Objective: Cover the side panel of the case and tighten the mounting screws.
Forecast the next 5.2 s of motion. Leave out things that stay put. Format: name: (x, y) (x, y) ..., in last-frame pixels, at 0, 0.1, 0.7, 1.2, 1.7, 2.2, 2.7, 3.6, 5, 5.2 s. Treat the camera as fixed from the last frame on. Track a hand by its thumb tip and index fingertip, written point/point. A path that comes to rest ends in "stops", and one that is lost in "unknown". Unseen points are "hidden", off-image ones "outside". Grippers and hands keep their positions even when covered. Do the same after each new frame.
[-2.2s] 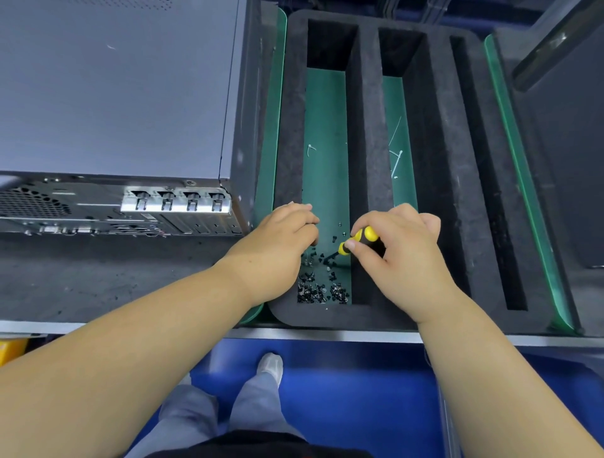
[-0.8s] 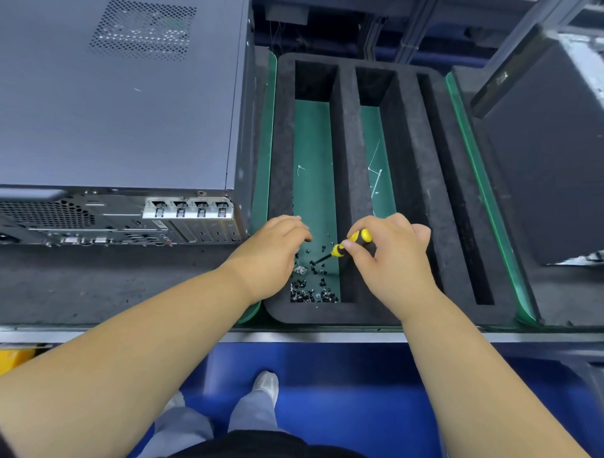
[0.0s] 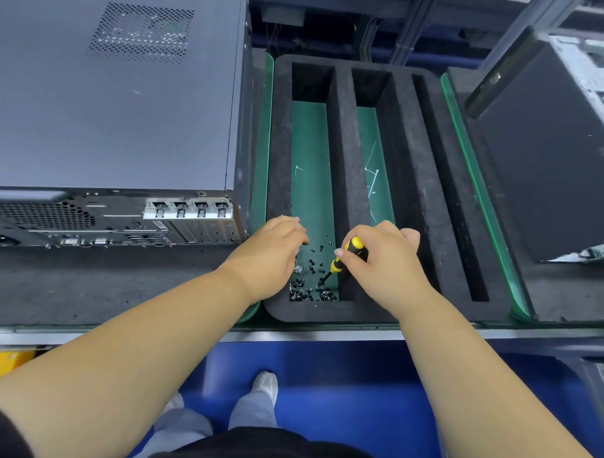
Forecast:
yellow and black screwdriver: (339, 263) (343, 255) (380, 209) (452, 185) (277, 184) (38, 223) (208, 282) (193, 284) (213, 273) (190, 276)
small silver screw: hidden (320, 279) (331, 228) (347, 196) (197, 196) outside (160, 203) (165, 209) (198, 197) (171, 203)
left hand: (292, 245)/(305, 237) (295, 246)/(307, 237) (331, 224)/(332, 229) (338, 192)/(346, 192) (215, 184)/(226, 191) (14, 127)/(8, 144) (150, 189)/(175, 138) (199, 200)/(200, 192) stops
right hand: (339, 244)/(345, 250) (349, 232)/(352, 241) (402, 181)/(399, 193) (527, 154)/(506, 169) (357, 143)/(339, 160) (82, 226)/(70, 257) (239, 295)/(211, 321) (196, 288)/(199, 316) (231, 261)/(182, 293) (174, 267)/(182, 300)

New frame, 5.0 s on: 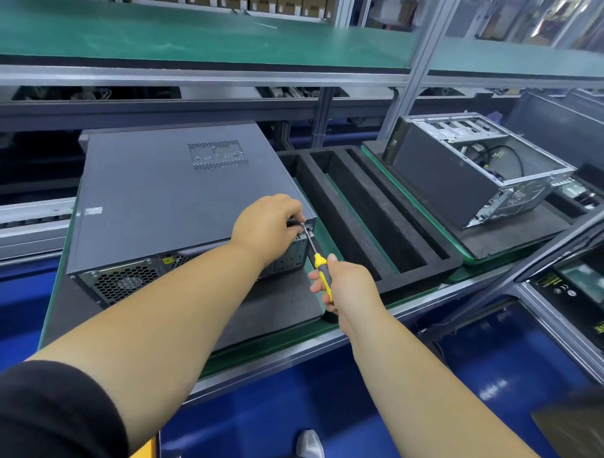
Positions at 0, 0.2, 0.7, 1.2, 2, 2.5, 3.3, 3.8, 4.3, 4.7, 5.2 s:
yellow and black screwdriver: (321, 263) (321, 259) (322, 263) (323, 260) (323, 257) (320, 254) (321, 259) (324, 258) (320, 258) (354, 253) (399, 215)
left hand: (299, 225)/(300, 221) (299, 226)/(300, 222) (298, 226)/(299, 223) (297, 226)/(299, 223) (299, 225)/(300, 222) (299, 228)/(299, 220) (297, 227)/(297, 219) (297, 226)/(298, 219) (298, 224)/(298, 218) (302, 226)/(301, 218) (363, 201)/(372, 195)
right hand: (327, 254)/(308, 279) (311, 257)/(318, 275) (317, 255)/(311, 272) (326, 259)/(313, 270) (321, 255)/(322, 274) (322, 251)/(320, 273) (311, 255)/(316, 275) (316, 256)/(323, 275) (320, 251)/(313, 275) (358, 258)/(348, 261) (408, 220)/(406, 217)

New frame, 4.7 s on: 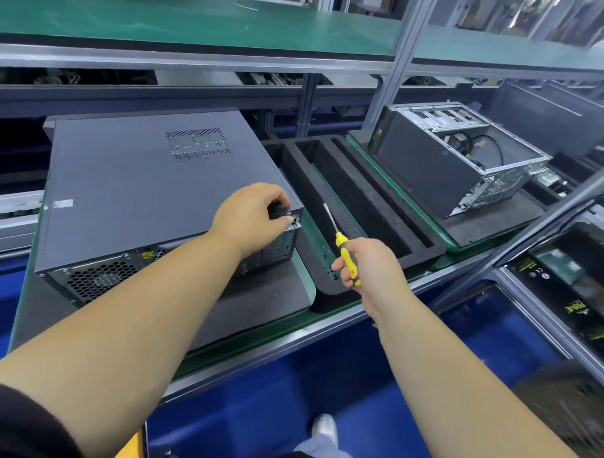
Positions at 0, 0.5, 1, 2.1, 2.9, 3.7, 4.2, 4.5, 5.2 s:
yellow and black screwdriver: (343, 243) (386, 204) (384, 206) (348, 251) (339, 235) (338, 246) (332, 254) (333, 254) (356, 203)
left hand: (289, 216)/(288, 208) (351, 190)/(360, 184) (346, 214)/(349, 203) (319, 226)/(324, 218) (312, 224)/(318, 218) (312, 225)/(319, 219) (310, 221)/(319, 217) (310, 221)/(319, 217) (316, 227)/(327, 224)
right hand: (347, 248)/(336, 251) (395, 209)/(393, 206) (386, 188)/(388, 199) (340, 249)/(343, 250) (333, 235)/(340, 233) (332, 236)/(334, 241) (328, 247)/(328, 250) (329, 247)/(328, 250) (357, 186)/(360, 196)

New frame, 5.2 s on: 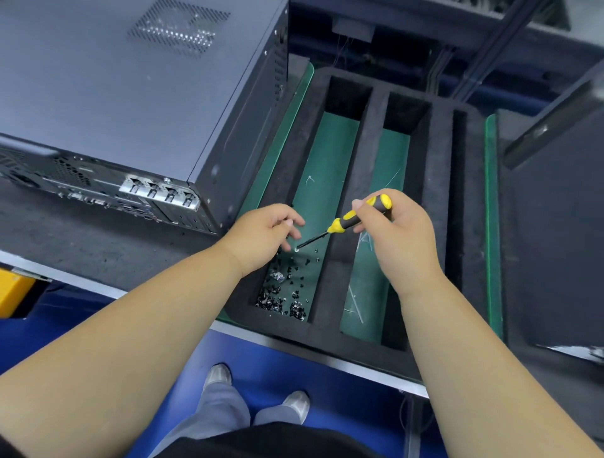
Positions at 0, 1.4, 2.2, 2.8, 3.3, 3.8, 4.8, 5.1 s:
yellow and black screwdriver: (340, 225) (389, 179) outside outside outside outside outside outside
small silver screw: (296, 249) (292, 189) outside outside outside outside outside outside
left hand: (287, 222)/(304, 226) (289, 184)/(305, 181) outside outside outside outside outside outside
right hand: (358, 200)/(359, 218) (448, 159)/(431, 171) outside outside outside outside outside outside

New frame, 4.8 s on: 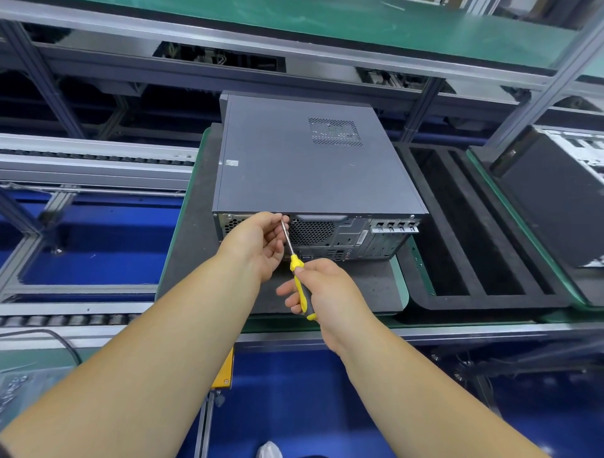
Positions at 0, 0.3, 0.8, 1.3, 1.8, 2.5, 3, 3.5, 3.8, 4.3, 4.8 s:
yellow and black screwdriver: (297, 266) (305, 271) (320, 258) (329, 247) (334, 239) (433, 192) (469, 194) (325, 196) (123, 294) outside outside
left hand: (280, 220)/(289, 220) (280, 219)/(287, 220) (280, 218)/(290, 219) (279, 219)/(289, 218) (270, 213)/(279, 212) (397, 205)/(413, 207) (430, 207)/(446, 196) (293, 240)/(310, 220) (92, 346)/(109, 323) outside outside
right hand: (297, 266)/(292, 269) (303, 274)/(298, 273) (320, 264)/(316, 261) (331, 255)/(327, 250) (337, 248)/(334, 242) (411, 199)/(416, 202) (461, 206)/(456, 192) (332, 216)/(322, 190) (142, 304)/(146, 289) outside outside

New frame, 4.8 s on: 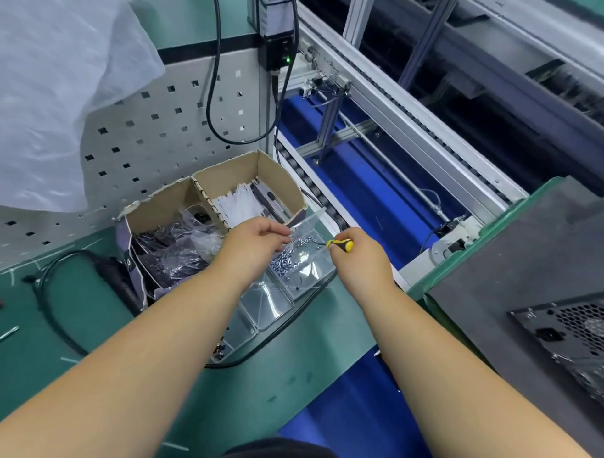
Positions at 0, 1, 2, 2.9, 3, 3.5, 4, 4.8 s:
yellow and black screwdriver: (334, 244) (359, 247) outside outside outside outside outside outside
small silver screw: hidden hidden (557, 326) outside outside outside outside outside
left hand: (273, 240)/(289, 232) (309, 256)/(313, 255) (529, 297)/(528, 310) outside outside outside outside outside
right hand: (335, 243)/(336, 238) (367, 248)/(363, 244) outside outside outside outside outside outside

